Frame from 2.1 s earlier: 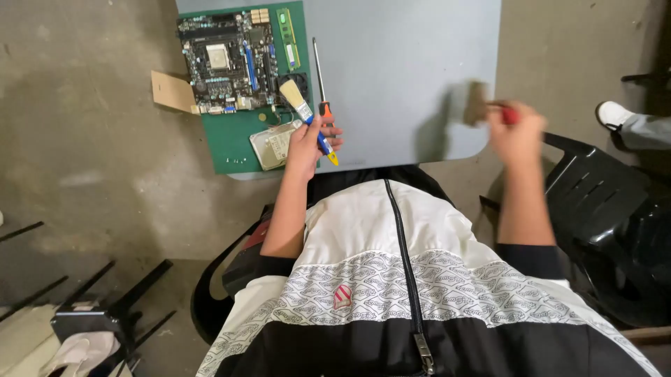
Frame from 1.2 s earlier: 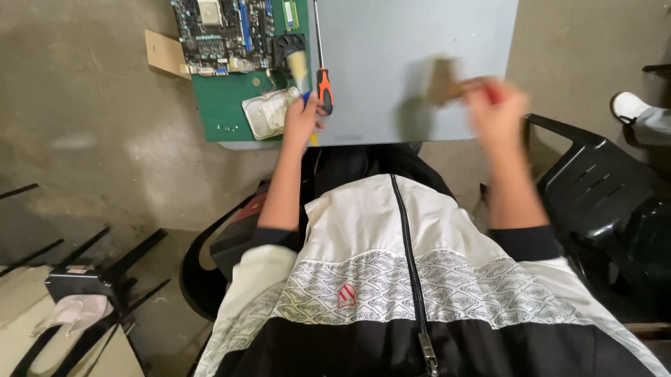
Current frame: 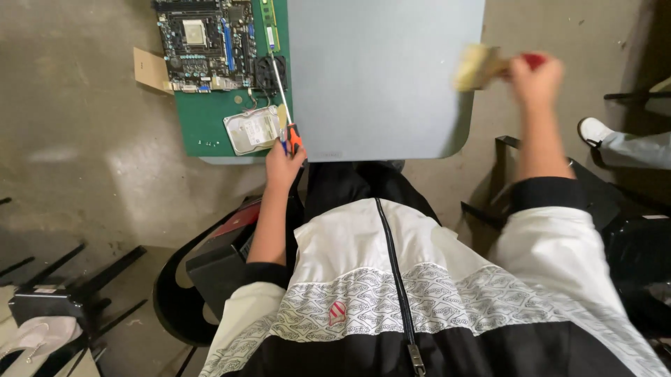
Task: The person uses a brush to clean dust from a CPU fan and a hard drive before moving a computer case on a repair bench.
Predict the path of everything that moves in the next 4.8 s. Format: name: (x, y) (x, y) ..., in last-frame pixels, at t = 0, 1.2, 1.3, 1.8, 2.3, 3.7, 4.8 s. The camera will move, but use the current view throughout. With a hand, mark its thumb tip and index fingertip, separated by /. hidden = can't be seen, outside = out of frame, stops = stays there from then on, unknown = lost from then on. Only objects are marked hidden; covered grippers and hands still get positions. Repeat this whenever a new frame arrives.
wide wooden brush with red tip: (495, 67) (321, 92) (317, 61) (495, 29) outside (409, 82) (384, 132)
small blue and yellow brush: (284, 134) (256, 135) (256, 135) (262, 130) (289, 124) (304, 127) (292, 130)
orange and black screwdriver: (289, 123) (262, 122) (263, 120) (270, 115) (296, 115) (314, 119) (302, 123)
left hand: (303, 149)/(289, 153) (279, 145)/(266, 151) (279, 144)/(267, 151) (284, 142)/(271, 150) (305, 142)/(292, 145) (320, 145)/(309, 148) (313, 145)/(298, 145)
right hand: (515, 60)/(519, 58) (324, 78)/(321, 76) (325, 47)/(320, 46) (525, 16)/(546, 16) outside (404, 96)/(409, 91) (399, 129)/(397, 126)

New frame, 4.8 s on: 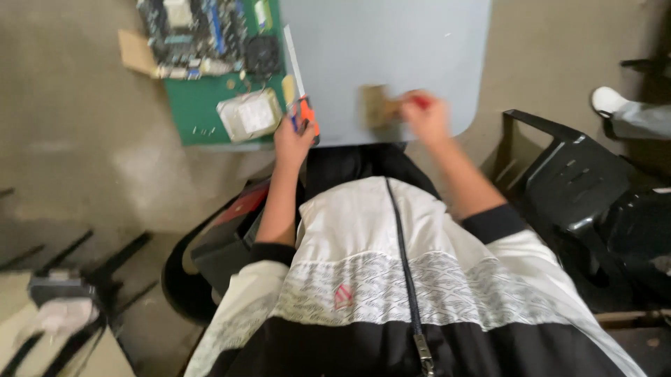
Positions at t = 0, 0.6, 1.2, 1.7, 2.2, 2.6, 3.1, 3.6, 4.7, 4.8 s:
wide wooden brush with red tip: (390, 106) (382, 120) (470, 125) (353, 118) (464, 89) (383, 79) (371, 52) outside outside outside
small blue and yellow brush: (292, 107) (302, 109) (298, 112) (282, 115) (310, 120) (282, 125) (279, 122) (279, 115) (310, 40) (305, 33)
orange and black screwdriver: (303, 98) (315, 96) (311, 100) (292, 103) (322, 110) (293, 113) (289, 108) (290, 99) (302, 31) (295, 23)
left hand: (315, 121)/(299, 123) (323, 119)/(310, 124) (316, 127)/(304, 131) (299, 130)/(287, 135) (326, 136)/(314, 139) (303, 138)/(291, 143) (300, 133)/(287, 141) (301, 126)/(286, 136) (324, 74)/(307, 62) (317, 62)/(303, 51)
right hand: (406, 102)/(403, 98) (376, 127)/(378, 122) (470, 126)/(475, 124) (366, 114)/(363, 111) (460, 98)/(462, 91) (397, 76)/(396, 72) (359, 68)/(366, 63) outside outside outside

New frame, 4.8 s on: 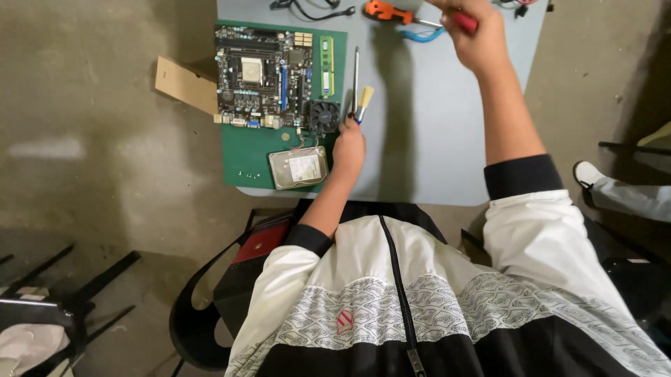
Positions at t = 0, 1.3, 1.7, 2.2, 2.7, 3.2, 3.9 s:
wide wooden brush with red tip: (453, 13) outside outside outside stops
small blue and yellow brush: (360, 112) (376, 89) (353, 61) (351, 26) (348, 17) (349, 39) (349, 39)
orange and black screwdriver: (353, 105) (342, 100) (336, 65) (344, 133) (342, 117) (339, 96) (339, 96)
left hand: (360, 133)/(350, 123) (362, 112)/(365, 107) (351, 79)/(348, 74) (347, 47)/(345, 45) (374, 18)/(378, 5) (388, 192)/(379, 180) (344, 228)/(334, 223)
right hand: (447, 19)/(443, 10) outside outside (475, 180)/(471, 175) (493, 221)/(486, 220) (491, 196)/(488, 194) (488, 174)/(476, 154)

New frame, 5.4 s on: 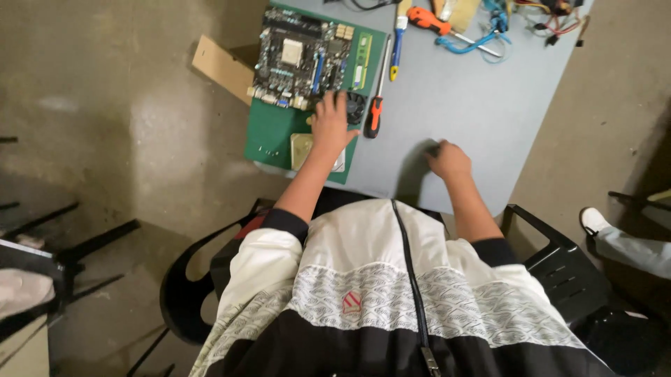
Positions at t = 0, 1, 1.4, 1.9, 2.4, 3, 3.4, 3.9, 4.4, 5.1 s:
wide wooden brush with red tip: (453, 9) outside (455, 3) outside (501, 113) (559, 161) (516, 139) outside outside (452, 4)
CPU fan with heatsink: (351, 107) (349, 99) (365, 83) (343, 73) (419, 104) (486, 138) (443, 147) (356, 188) (341, 158) (350, 141)
left hand: (356, 133)/(343, 95) (360, 113)/(370, 86) (375, 103)/(365, 62) (351, 97)/(341, 49) (415, 143)/(426, 80) (489, 172)/(501, 115) (451, 182)/(452, 127) (370, 210)/(358, 168) (354, 184)/(343, 138) (359, 173)/(355, 120)
right hand: (428, 155)/(443, 149) outside (435, 10)/outside outside (550, 117)/(541, 114) (620, 173)/(608, 170) (564, 133)/(560, 129) (440, 9)/outside (428, 22)/outside (397, 77)/(404, 83)

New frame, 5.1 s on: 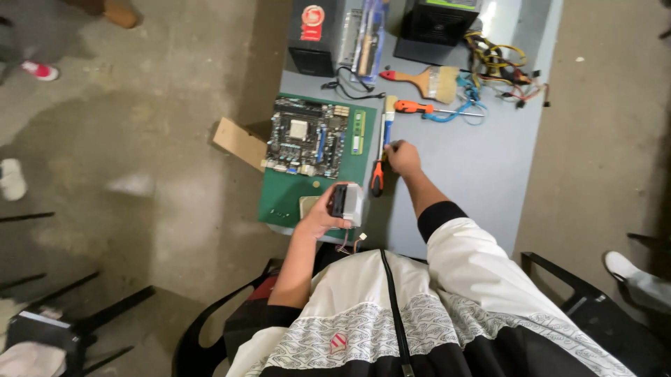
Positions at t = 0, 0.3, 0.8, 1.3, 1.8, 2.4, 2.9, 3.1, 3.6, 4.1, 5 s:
small blue and yellow brush: (389, 124) (390, 126) (432, 171) (501, 202) (523, 237) (545, 256) (576, 262) (554, 259) (575, 282) (551, 258) (566, 257)
CPU fan with heatsink: (346, 203) (343, 215) (354, 199) (417, 214) (461, 229) (467, 231) (479, 239) (481, 242) (488, 248) (487, 242) (489, 236)
left hand: (356, 232)/(349, 185) (354, 242)/(346, 195) (365, 226)/(354, 181) (432, 245)/(420, 188) (474, 262)/(466, 204) (474, 263)/(473, 207) (482, 274)/(486, 216) (486, 276)/(490, 219) (491, 282)/(497, 225) (492, 276)/(495, 220) (493, 269)/(499, 214)
right hand: (386, 144)/(394, 149) (380, 150)/(390, 148) (454, 178)/(454, 179) (524, 196)/(537, 190) (545, 229)/(555, 223) (554, 243)/(569, 242) (577, 253)/(579, 252) (558, 248)/(559, 250) (561, 264)/(565, 265) (562, 247)/(560, 248) (577, 249)/(577, 251)

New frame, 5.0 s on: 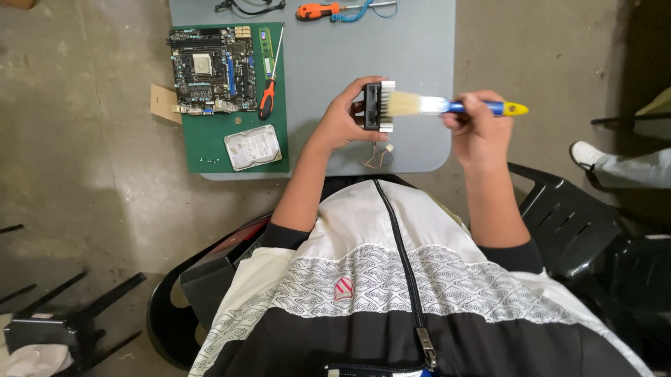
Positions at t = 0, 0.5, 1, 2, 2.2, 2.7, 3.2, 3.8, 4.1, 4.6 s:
small blue and yellow brush: (454, 107) (448, 107) (454, 122) (448, 119) (455, 118) (460, 112) (467, 112) (466, 117) (462, 109) (454, 118)
CPU fan with heatsink: (379, 106) (384, 111) (388, 119) (385, 106) (385, 106) (393, 107) (394, 102) (395, 106) (394, 99) (387, 107)
left hand: (389, 140)/(382, 79) (393, 145)/(389, 85) (396, 151)/(396, 92) (395, 143)/(390, 77) (394, 142)/(389, 77) (401, 145)/(400, 79) (404, 139)/(402, 72) (403, 138)/(403, 73) (402, 134)/(401, 66) (395, 143)/(391, 78)
right hand: (467, 99)/(469, 102) (454, 98)/(455, 102) (448, 114)/(452, 117) (456, 117)/(459, 113) (457, 114)/(464, 114) (469, 104)/(473, 109) (480, 103)/(480, 109) (466, 106)/(471, 114) (476, 98)/(474, 103) (456, 107)/(459, 114)

